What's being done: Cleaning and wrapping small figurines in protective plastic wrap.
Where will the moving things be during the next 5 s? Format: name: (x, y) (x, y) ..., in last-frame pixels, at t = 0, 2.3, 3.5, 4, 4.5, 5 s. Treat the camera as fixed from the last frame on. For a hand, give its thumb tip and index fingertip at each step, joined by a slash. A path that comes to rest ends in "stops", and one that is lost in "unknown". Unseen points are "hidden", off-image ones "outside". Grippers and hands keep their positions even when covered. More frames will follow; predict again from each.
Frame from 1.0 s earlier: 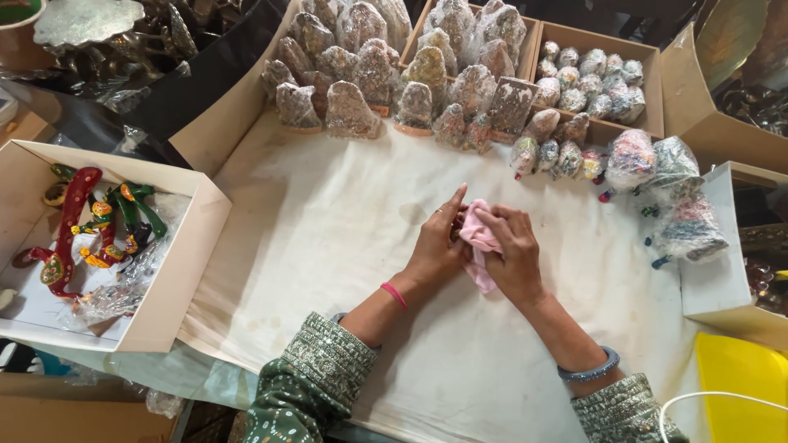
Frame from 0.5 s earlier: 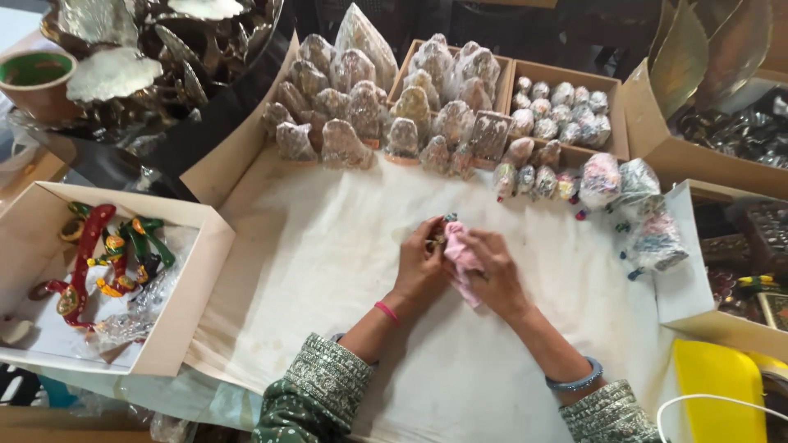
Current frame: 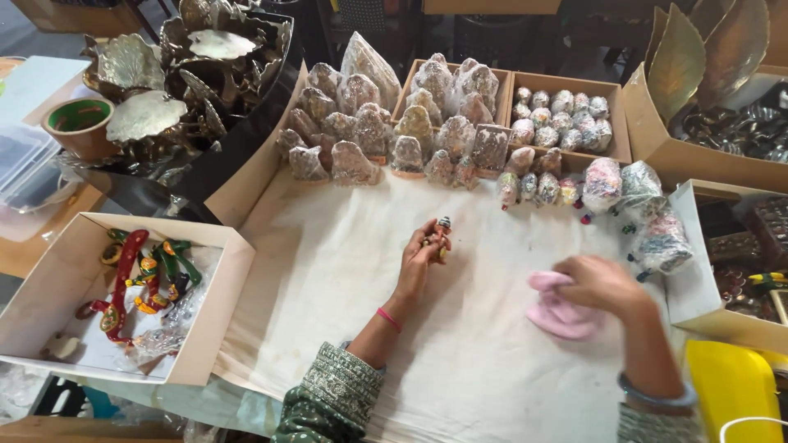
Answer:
pink cloth: (563, 310) (581, 301) stops
small painted red figurine: (440, 239) (455, 221) stops
small clear plastic wrap scrap: (153, 343) (153, 343) (172, 317) (144, 279) (344, 273) (410, 271)
right hand: (554, 291)/(554, 278) (512, 245)/(516, 230) (519, 240)/(525, 233) (516, 244)/(519, 238) (411, 268)/(403, 234) (437, 270)/(437, 273)

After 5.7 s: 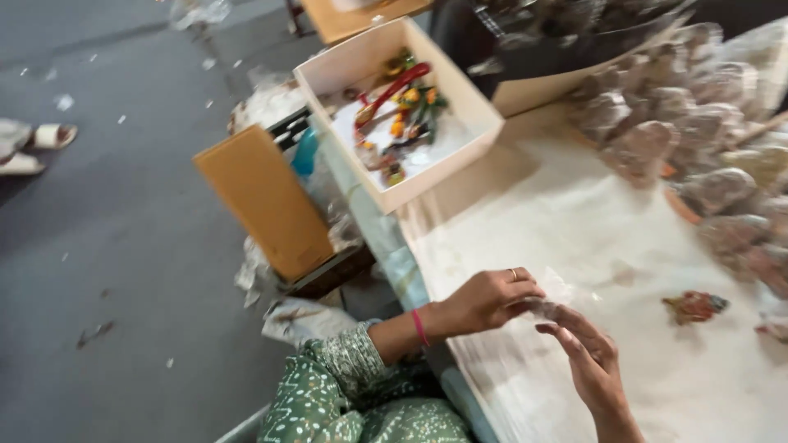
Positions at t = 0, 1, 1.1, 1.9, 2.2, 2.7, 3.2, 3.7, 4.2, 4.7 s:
small clear plastic wrap scrap: (554, 299) (153, 136) (153, 136) (153, 136) (153, 136) (153, 136) hidden hidden hidden hidden
clear plastic wrap sheet: hidden (327, 189) (325, 195) (490, 292) (569, 325) (583, 329) (581, 326) (599, 337) (584, 310) (574, 308)
left hand: (531, 314)/(540, 296) (344, 232)/(344, 222) (337, 232)/(336, 225) (472, 244)/(481, 257) (543, 260)/(546, 253) (573, 306)/(556, 251) (578, 267)/(571, 274) (585, 305)/(577, 300) (574, 237)/(571, 250) (576, 243)/(573, 254)
right hand: (563, 330)/(555, 308) (555, 313)/(554, 301) (553, 314)/(552, 302) (529, 290)/(522, 289) (607, 322)/(596, 322) (637, 343)/(625, 342) (663, 345)/(720, 333) (667, 337)/(667, 330) (671, 366)/(658, 355) (602, 325)/(642, 305)

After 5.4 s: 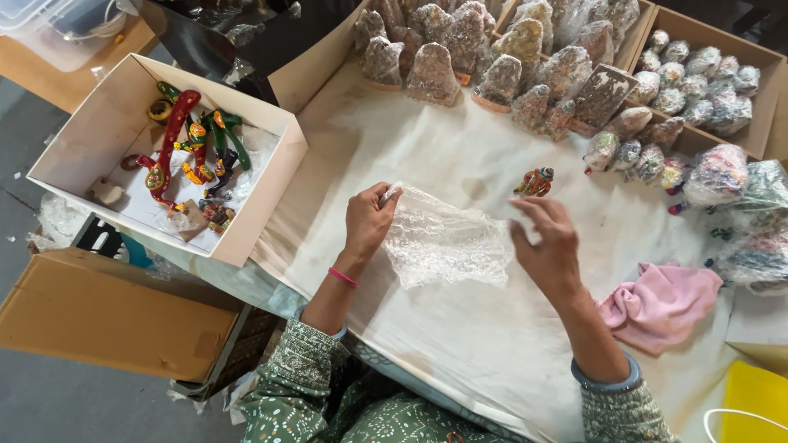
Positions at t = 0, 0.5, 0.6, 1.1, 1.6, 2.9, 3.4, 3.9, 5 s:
clear plastic wrap sheet: (448, 242) (446, 242) (457, 246) (464, 256) (470, 262) (453, 262) (443, 257) (455, 229) (449, 225)
left hand: (401, 189)/(397, 197) (462, 236)/(463, 208) (477, 259)/(464, 199) (481, 272)/(467, 201) (485, 279)/(464, 200) (487, 234)/(485, 188) (419, 193)/(400, 164) (415, 179)/(417, 184) (416, 192)/(425, 203)
right hand: (518, 223)/(514, 196) (475, 224)/(478, 212) (486, 224)/(490, 217) (510, 241)/(509, 241) (564, 276)/(561, 274) unknown

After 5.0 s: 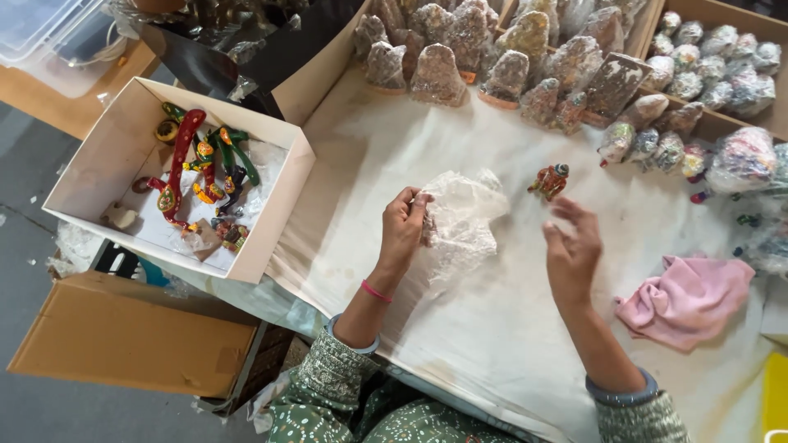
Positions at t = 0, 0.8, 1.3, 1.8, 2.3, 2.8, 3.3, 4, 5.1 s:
clear plastic wrap sheet: (461, 224) (472, 219) (456, 228) (456, 235) (445, 231) (449, 241) (451, 244) (475, 292) (538, 237)
left hand: (425, 193)/(434, 203) (416, 216)/(427, 202) (435, 197)/(405, 175) (448, 172)/(448, 188) (429, 156)/(433, 187) (456, 180)/(443, 194) (443, 175)/(430, 189) (415, 169)/(411, 173) (391, 247)/(367, 194)
right hand: (540, 228)/(549, 205) (536, 236)/(543, 229) (454, 201)/(466, 173) (466, 189)/(468, 189) (473, 187)/(469, 192) (451, 203)/(469, 208) (449, 222)/(451, 223) (544, 319)/(546, 312) (596, 215)/(577, 207)

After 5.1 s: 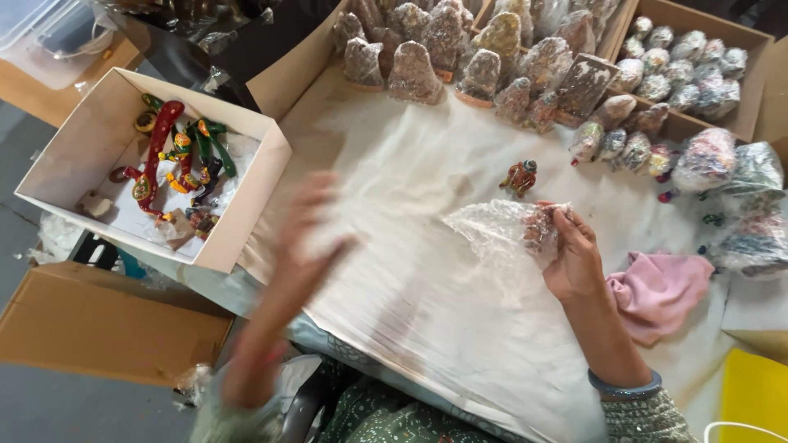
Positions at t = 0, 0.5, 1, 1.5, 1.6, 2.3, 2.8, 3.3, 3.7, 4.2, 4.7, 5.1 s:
clear plastic wrap sheet: (505, 236) (522, 221) (506, 223) (499, 248) (511, 234) (538, 178) (544, 186) (528, 180) (529, 194) (530, 196) (533, 201) (527, 202)
left hand: (356, 243)/(333, 190) (481, 192)/(485, 197) (468, 182)/(471, 188) (501, 224)/(497, 214) (493, 226)/(487, 219) (540, 191)/(525, 152) (522, 203)/(514, 145) (516, 182)/(523, 144) (511, 188)/(525, 157) (522, 183)/(536, 153) (512, 196)/(531, 159) (512, 207)/(518, 139)
right hand: (559, 215)/(542, 207) (593, 202)/(581, 203) (592, 229)/(609, 208) (535, 228)/(540, 235) (551, 217)/(553, 225) (580, 173)/(568, 176) (576, 184)/(599, 162) (541, 184)/(548, 154) (541, 191)/(542, 161) (545, 198)/(541, 176) (568, 189)/(577, 157) (526, 191)/(537, 161)

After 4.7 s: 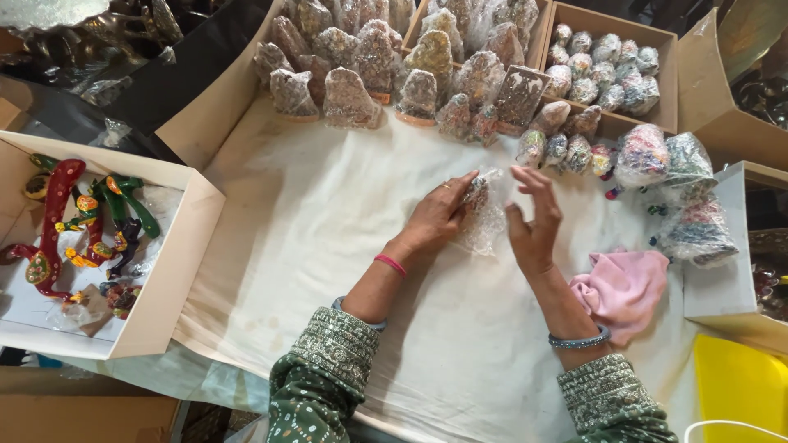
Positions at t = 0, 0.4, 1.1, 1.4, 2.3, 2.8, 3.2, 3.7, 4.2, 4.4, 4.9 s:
small painted red figurine: (473, 197) (476, 198) (501, 185) (496, 191) (485, 201) (485, 194) (485, 193) (478, 198) (487, 202) (486, 202) (478, 195)
clear plastic wrap sheet: (483, 212) (477, 214) (491, 193) (491, 200) (475, 212) (475, 195) (481, 197) (475, 213) (485, 215) (485, 211) (478, 198)
left hand: (462, 209)/(475, 170) (463, 220)/(460, 152) (468, 208)/(470, 168) (464, 212)/(480, 179) (446, 184)/(452, 177) (467, 196)/(459, 195) (468, 193)/(472, 166) (460, 193)/(468, 188) (472, 194)/(486, 195) (471, 192)/(485, 197) (461, 187)/(465, 180)
right hand: (514, 198)/(518, 166) (475, 202)/(481, 171) (511, 184)/(522, 167) (506, 189)/(513, 169) (496, 199)/(495, 174) (495, 196)/(500, 172) (492, 197)/(499, 173) (493, 200)/(495, 175) (503, 194)/(505, 170) (505, 192)/(507, 169) (467, 217)/(498, 161)

